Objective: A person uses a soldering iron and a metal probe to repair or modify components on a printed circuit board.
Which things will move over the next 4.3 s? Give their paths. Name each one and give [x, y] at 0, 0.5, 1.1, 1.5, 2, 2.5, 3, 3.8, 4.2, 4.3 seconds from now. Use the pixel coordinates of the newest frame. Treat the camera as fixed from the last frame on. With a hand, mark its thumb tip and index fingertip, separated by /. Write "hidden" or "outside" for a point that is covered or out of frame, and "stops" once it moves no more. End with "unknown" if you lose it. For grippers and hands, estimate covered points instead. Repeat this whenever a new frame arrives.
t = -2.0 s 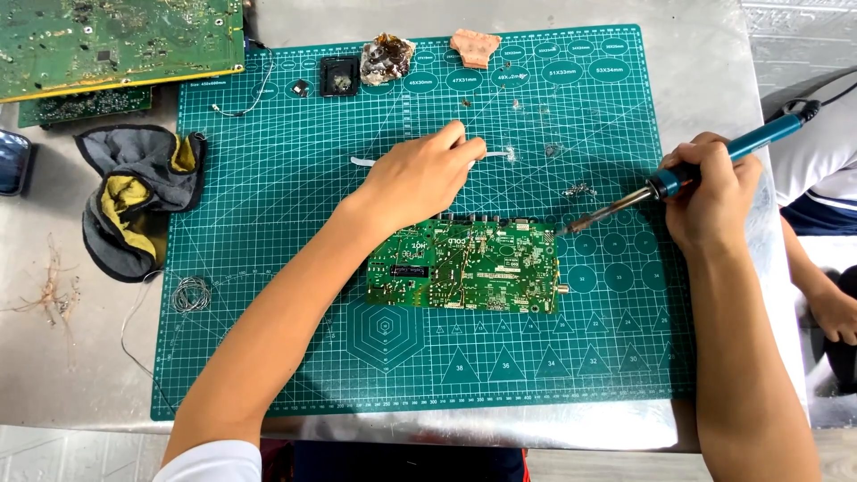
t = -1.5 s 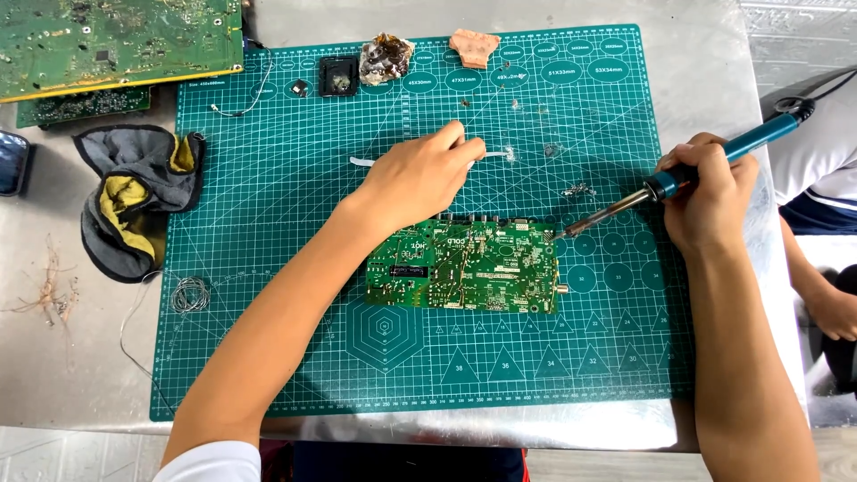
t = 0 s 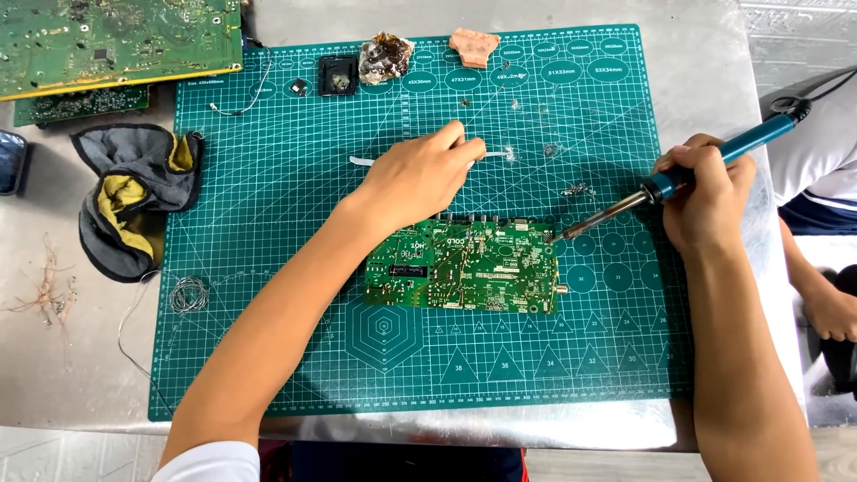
teal soldering iron: [667, 183] [664, 184] [667, 182] [668, 181] [665, 184] [667, 184] [664, 185] [666, 184] [675, 179] [683, 175]
right hand: [679, 152]/[686, 173] [675, 154]/[677, 173] [680, 150]/[685, 172] [682, 150]/[690, 173] [678, 152]/[682, 174] [679, 152]/[684, 172] [676, 155]/[677, 172] [678, 152]/[688, 177] [689, 147]/[702, 175] [699, 145]/[709, 168]

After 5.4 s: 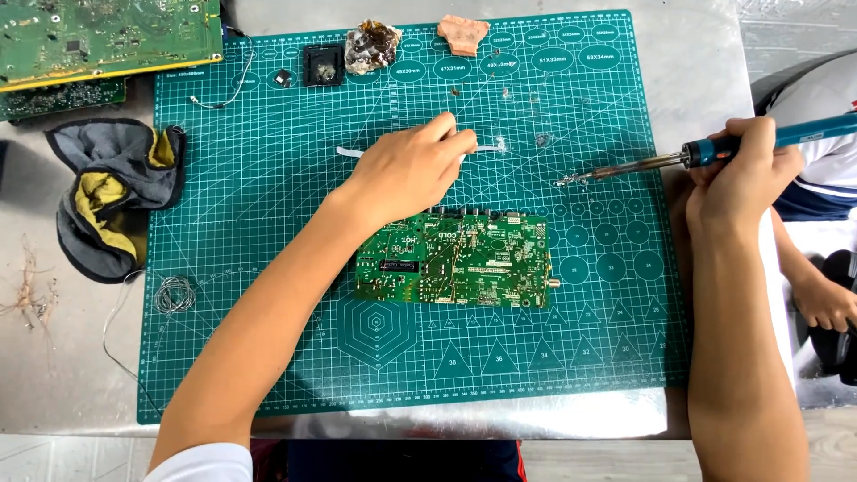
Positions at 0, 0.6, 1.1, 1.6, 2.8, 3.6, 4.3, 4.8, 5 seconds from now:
teal soldering iron: [710, 151] [713, 150] [712, 150] [711, 149] [670, 128] [654, 129] [676, 126] [648, 179] [640, 182]
right hand: [745, 123]/[751, 139] [746, 122]/[755, 142] [748, 122]/[755, 139] [747, 123]/[748, 139] [700, 117]/[681, 125] [681, 113]/[662, 114] [711, 110]/[689, 120] [678, 143]/[666, 165] [666, 147]/[654, 168]

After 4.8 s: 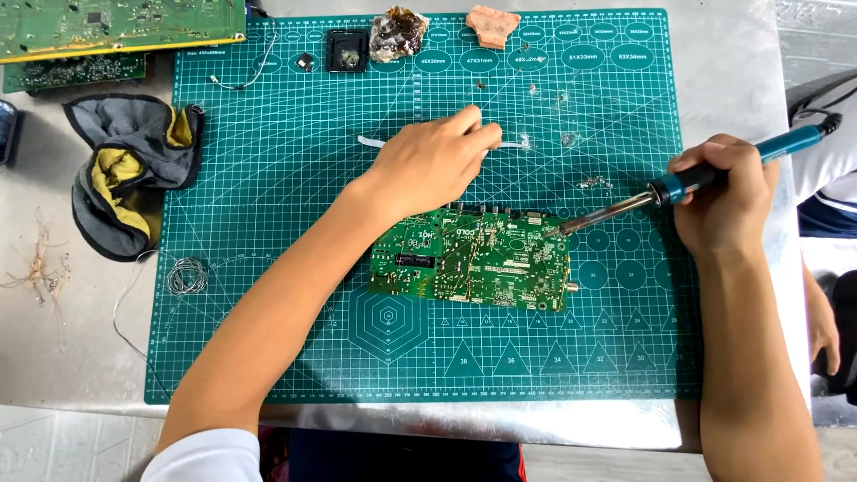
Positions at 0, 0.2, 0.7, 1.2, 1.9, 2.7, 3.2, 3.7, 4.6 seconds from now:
teal soldering iron: [678, 185] [669, 188] [661, 189] [662, 189] [660, 187] [667, 195] [672, 204] [672, 208] [690, 181]
right hand: [712, 150]/[697, 171] [699, 153]/[685, 174] [690, 159]/[676, 177] [691, 158]/[672, 175] [691, 155]/[675, 174] [703, 161]/[696, 182] [712, 173]/[693, 197] [711, 181]/[691, 194] [731, 149]/[727, 174]

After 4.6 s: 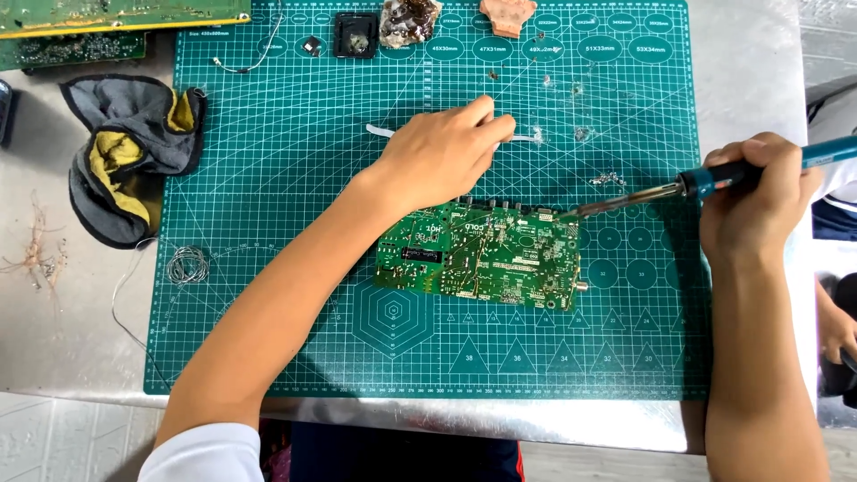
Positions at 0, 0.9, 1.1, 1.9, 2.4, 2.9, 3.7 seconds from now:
teal soldering iron: [708, 179] [685, 178] [681, 176] [689, 176] stops
right hand: [753, 148]/[747, 174] [724, 146]/[715, 178] [722, 146]/[713, 176] [727, 144]/[720, 170] [726, 145]/[721, 172] [719, 148]/[709, 168] [726, 146]/[714, 173]

